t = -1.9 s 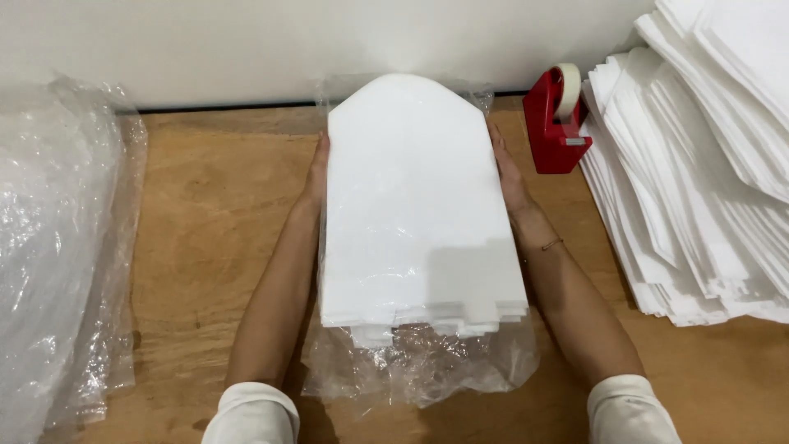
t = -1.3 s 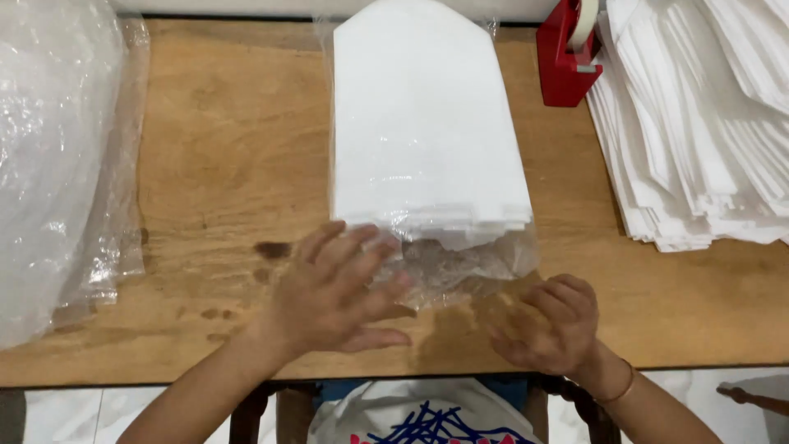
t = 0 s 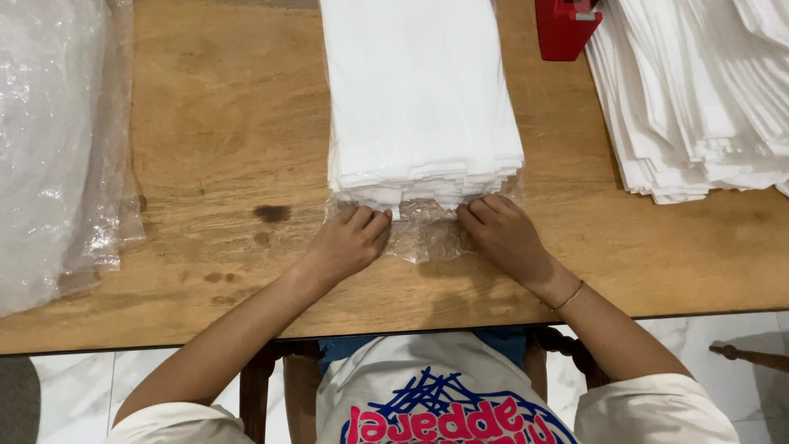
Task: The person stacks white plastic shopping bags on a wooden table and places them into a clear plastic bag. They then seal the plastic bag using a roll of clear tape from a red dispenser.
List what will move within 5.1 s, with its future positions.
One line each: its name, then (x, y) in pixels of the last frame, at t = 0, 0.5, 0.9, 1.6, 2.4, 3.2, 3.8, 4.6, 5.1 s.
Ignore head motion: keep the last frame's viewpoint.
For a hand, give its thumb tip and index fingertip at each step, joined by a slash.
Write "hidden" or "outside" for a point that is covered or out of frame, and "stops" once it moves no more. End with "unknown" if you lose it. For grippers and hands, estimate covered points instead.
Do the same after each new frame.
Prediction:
clear plastic bag packed with white shopping bags: (422, 99) (421, 98) (419, 97) (419, 97) (411, 83) (414, 66) (415, 64) (413, 59) (411, 58)
left hand: (382, 226)/(386, 218) (388, 232)/(393, 225) (383, 241)/(392, 227) (381, 237)/(374, 229) (373, 209)/(365, 210) (380, 171)/(373, 168) (370, 172)/(367, 162) (370, 153)/(366, 155) (369, 160)/(366, 156)
right hand: (466, 226)/(463, 212) (466, 224)/(458, 213) (466, 246)/(459, 219) (494, 214)/(488, 206) (492, 193)/(496, 201) (489, 163)/(494, 167) (489, 151)/(498, 150) (483, 147)/(489, 137) (435, 162)/(457, 157)

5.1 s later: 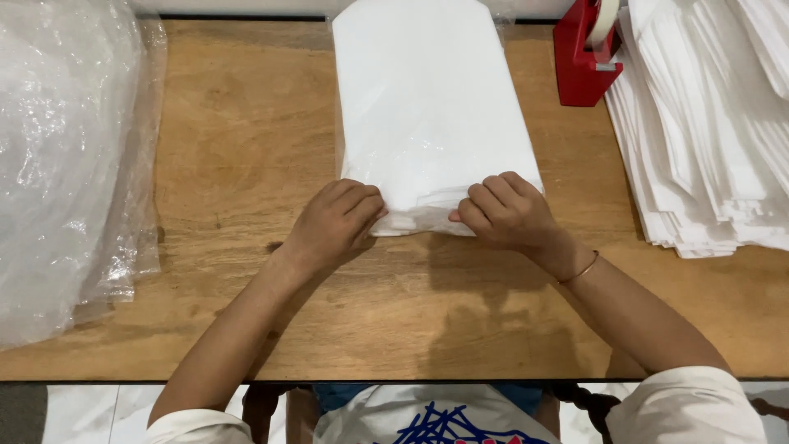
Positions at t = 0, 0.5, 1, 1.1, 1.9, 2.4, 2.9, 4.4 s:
left hand: (385, 211)/(382, 206) (359, 231)/(330, 228) (321, 215)/(297, 197) (363, 244)/(335, 220) (435, 232)/(441, 205) (454, 199)/(431, 200) (453, 201)/(429, 199) (452, 210)/(430, 196)
right hand: (451, 215)/(473, 210) (444, 205)/(461, 198) (443, 203)/(462, 198) (441, 204)/(462, 199) (438, 200)/(455, 199) (522, 230)/(549, 199) (537, 226)/(542, 220) (470, 202)/(482, 201)

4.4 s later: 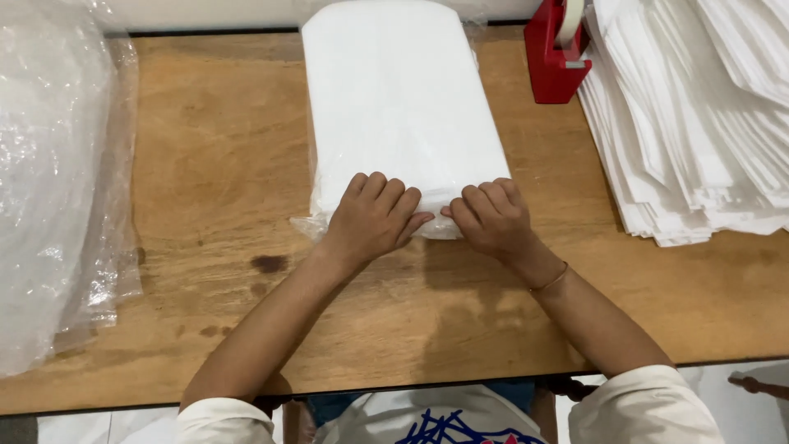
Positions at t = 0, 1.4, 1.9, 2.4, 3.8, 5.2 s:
left hand: (428, 215)/(406, 203) (395, 222)/(386, 215) (384, 221)/(379, 209) (386, 199)/(372, 201) (414, 230)/(429, 199) (408, 205)/(462, 182)
right hand: (446, 206)/(458, 205) (447, 208)/(456, 200) (445, 205)/(456, 199) (433, 196)/(451, 198) (431, 185)/(448, 188) (551, 82)/(555, 78)

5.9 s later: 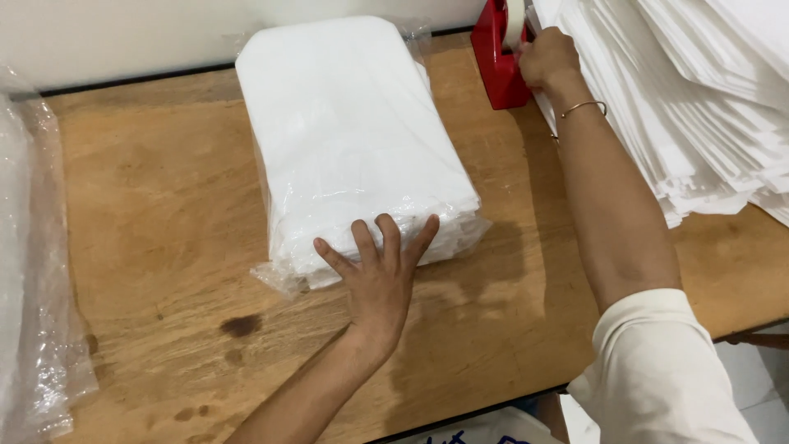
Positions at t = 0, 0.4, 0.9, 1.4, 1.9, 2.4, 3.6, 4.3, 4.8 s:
strip of clear tape: hidden hidden (529, 59) (528, 81) (526, 86) (513, 124) (451, 219) (429, 213) (446, 214)
left hand: (368, 249)/(435, 221) (366, 253)/(433, 221) (365, 246)/(437, 219) (367, 245)/(437, 221) (366, 245)/(439, 223) (397, 253)/(432, 218) (396, 274)/(425, 218) stops
right hand: (523, 45)/(530, 62) (538, 36)/(528, 54) (546, 67)/(535, 78) (542, 88)/(529, 94) (531, 91)/(523, 105) (521, 126)/(513, 136) (468, 226)/(472, 222) (455, 213)/(447, 210) (458, 215)/(453, 212)

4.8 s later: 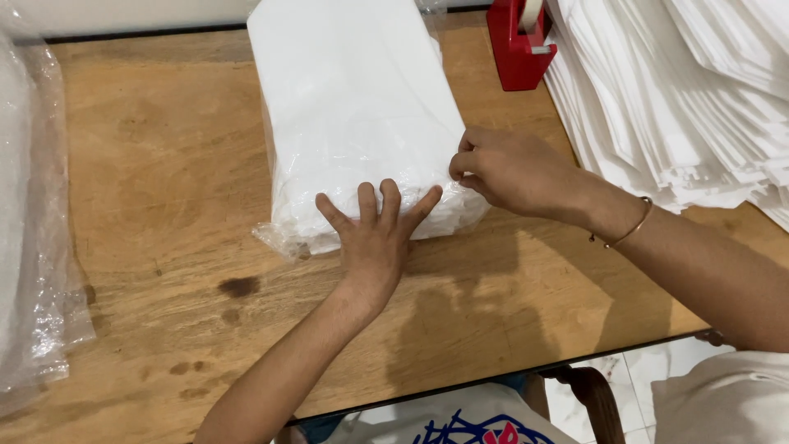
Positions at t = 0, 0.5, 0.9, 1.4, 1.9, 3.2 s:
strip of clear tape: (454, 183) (457, 194) (447, 198) (441, 176) (449, 187) (443, 178)
right hand: (466, 184)/(461, 181) (468, 202)/(465, 193) (476, 214)/(451, 204) (467, 180)/(447, 173) (466, 207)/(460, 193) (454, 198)/(434, 169)

